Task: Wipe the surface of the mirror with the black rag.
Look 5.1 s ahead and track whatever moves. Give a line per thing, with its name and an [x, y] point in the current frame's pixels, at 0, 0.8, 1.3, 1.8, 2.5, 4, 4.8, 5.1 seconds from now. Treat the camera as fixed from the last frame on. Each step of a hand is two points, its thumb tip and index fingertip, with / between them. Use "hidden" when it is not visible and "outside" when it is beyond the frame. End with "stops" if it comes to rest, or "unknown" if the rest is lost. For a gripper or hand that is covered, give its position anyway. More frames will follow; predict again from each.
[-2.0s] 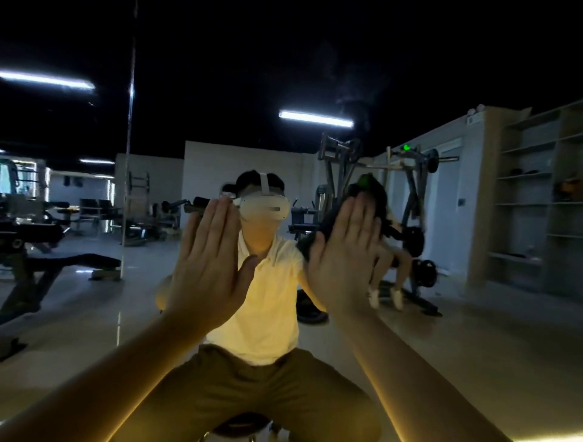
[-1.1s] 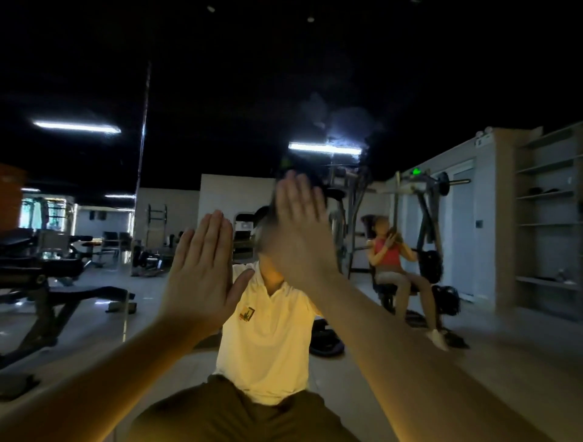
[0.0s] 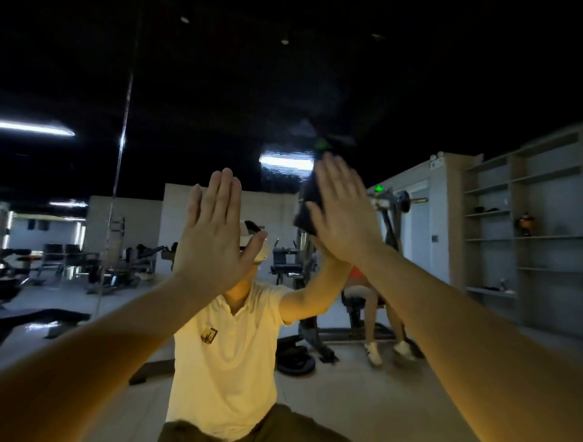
black rag: [317, 187] [302, 168] [470, 195] [344, 220] [433, 242] [359, 369] [332, 412] outside
left hand: [263, 227]/[232, 178] [260, 228]/[232, 179] [335, 245]/[305, 198] [309, 266]/[290, 223] [330, 292]/[303, 246] [320, 406]/[302, 354] outside/[283, 400] outside/[269, 426]
right hand: [311, 199]/[324, 163] [289, 198]/[296, 158] [460, 200]/[483, 186] [330, 248]/[340, 208] [415, 251]/[441, 231] [350, 415]/[346, 367] outside/[319, 406] outside

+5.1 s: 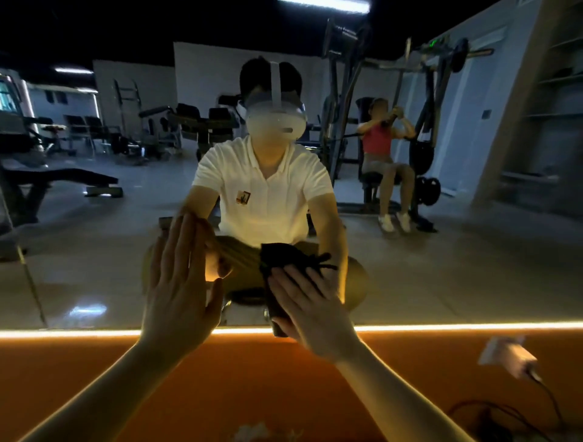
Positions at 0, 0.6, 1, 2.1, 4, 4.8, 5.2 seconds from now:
black rag: [290, 272] [245, 276] [317, 281] [318, 325] [441, 289] [444, 305] [367, 299]
left hand: [221, 271]/[195, 224] [211, 282]/[198, 236] [242, 286]/[241, 237] [312, 305]/[319, 300] [324, 289]/[319, 238] [319, 287]/[318, 241] [322, 282]/[319, 238]
right hand: [279, 307]/[276, 271] [232, 316]/[232, 279] [298, 319]/[302, 280] [336, 310]/[319, 271] [422, 308]/[456, 280] [426, 321]/[471, 296] [350, 327]/[374, 290]

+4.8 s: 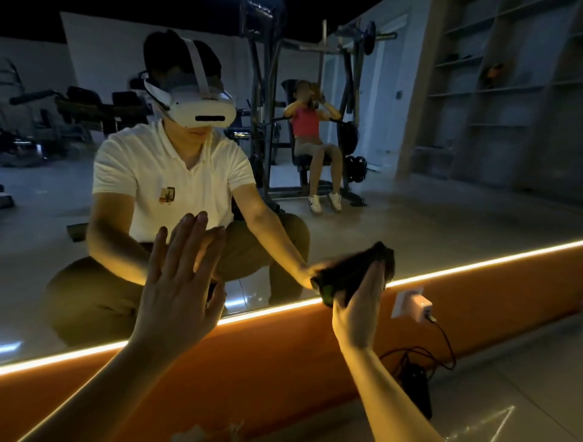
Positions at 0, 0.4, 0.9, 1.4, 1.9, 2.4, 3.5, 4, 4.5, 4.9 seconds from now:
black rag: [353, 272] [280, 279] [383, 258] [285, 246] [359, 201] [372, 176] [410, 19] outside outside outside
left hand: [223, 276]/[214, 228] [226, 270]/[215, 225] [251, 268]/[229, 220] [257, 269]/[231, 223] [252, 269]/[232, 222] [256, 193]/[242, 139] [263, 93]/[221, 12] [258, 97]/[221, 15] outside outside
right hand: [341, 290]/[374, 260] [267, 310]/[285, 270] [367, 276]/[404, 250] [268, 291]/[277, 245] [335, 219]/[366, 190] [368, 178]/[388, 154] [399, 8]/outside [351, 3]/outside outside outside

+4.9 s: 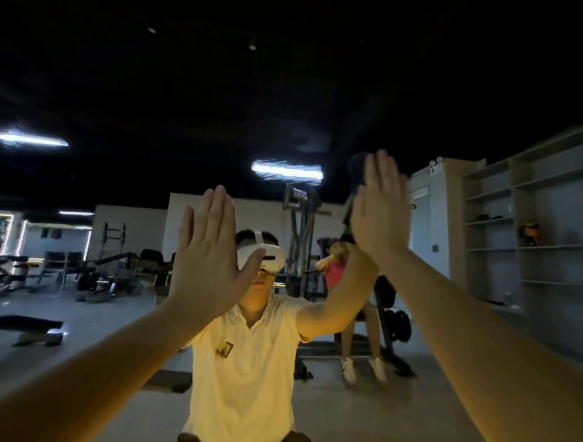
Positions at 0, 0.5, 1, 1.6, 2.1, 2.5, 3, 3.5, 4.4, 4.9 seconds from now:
black rag: [364, 187] [268, 192] [406, 245] [240, 319] [402, 342] [257, 406] [413, 408] outside outside outside
left hand: [259, 245]/[224, 197] [224, 259]/[208, 214] [275, 305]/[234, 253] [216, 377]/[199, 327] [258, 400]/[220, 343] [229, 438]/[206, 384] outside/[232, 407] outside/[223, 432] outside/[219, 440] outside
right hand: [365, 186]/[376, 158] [247, 213]/[256, 176] [396, 247]/[410, 220] [212, 351]/[215, 303] [397, 347]/[419, 320] [225, 441]/[233, 389] [415, 421]/[433, 392] outside outside outside

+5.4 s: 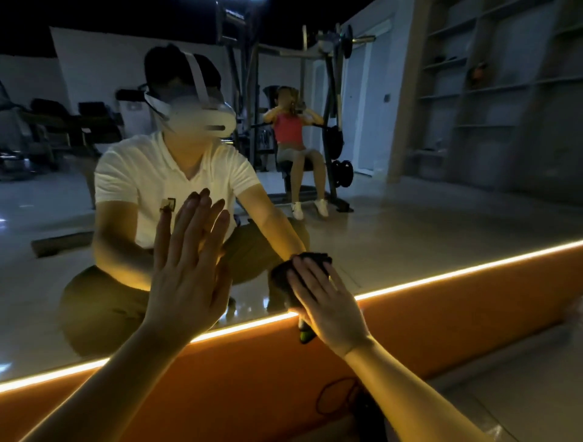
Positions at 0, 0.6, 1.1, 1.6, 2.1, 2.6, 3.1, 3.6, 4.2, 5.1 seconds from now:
black rag: [299, 278] [320, 219] [388, 205] [301, 194] [380, 128] [431, 86] [332, 50] outside outside outside
left hand: [229, 256]/[218, 208] [254, 247]/[241, 206] [258, 250]/[239, 206] [259, 252]/[238, 207] [273, 180]/[256, 123] [295, 136]/[263, 66] [280, 92]/[255, 15] [283, 68]/[255, 8] [297, 7]/outside [295, 10]/outside
right hand: [291, 300]/[293, 263] [303, 226]/[323, 196] [390, 204]/[411, 185] [289, 212]/[296, 175] [371, 132]/[396, 107] [424, 93]/[442, 65] [322, 80]/[323, 28] outside outside outside

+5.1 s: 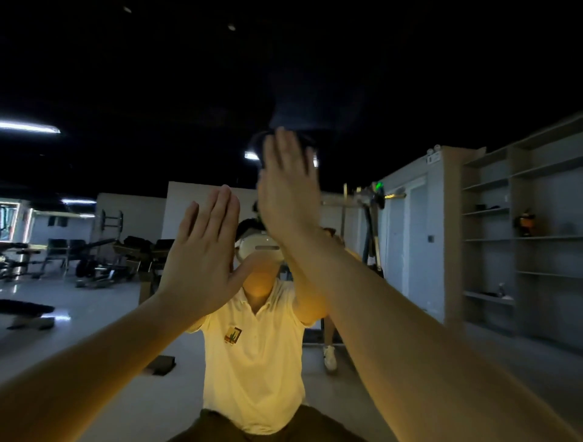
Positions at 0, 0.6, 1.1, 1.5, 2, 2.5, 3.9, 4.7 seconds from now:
black rag: [284, 157] [446, 204] [302, 255] [451, 260] [321, 328] [460, 342] outside outside
left hand: [258, 249]/[230, 197] [319, 256]/[285, 207] [284, 300]/[270, 254] [329, 329]/[288, 272] [304, 377]/[282, 324] [336, 389]/[295, 333] outside/[291, 418] outside/[286, 432]
right hand: [264, 171]/[274, 135] [440, 204]/[451, 182] [283, 287]/[278, 244] [439, 267]/[447, 240] [308, 352]/[307, 311] [460, 345]/[477, 322] outside outside

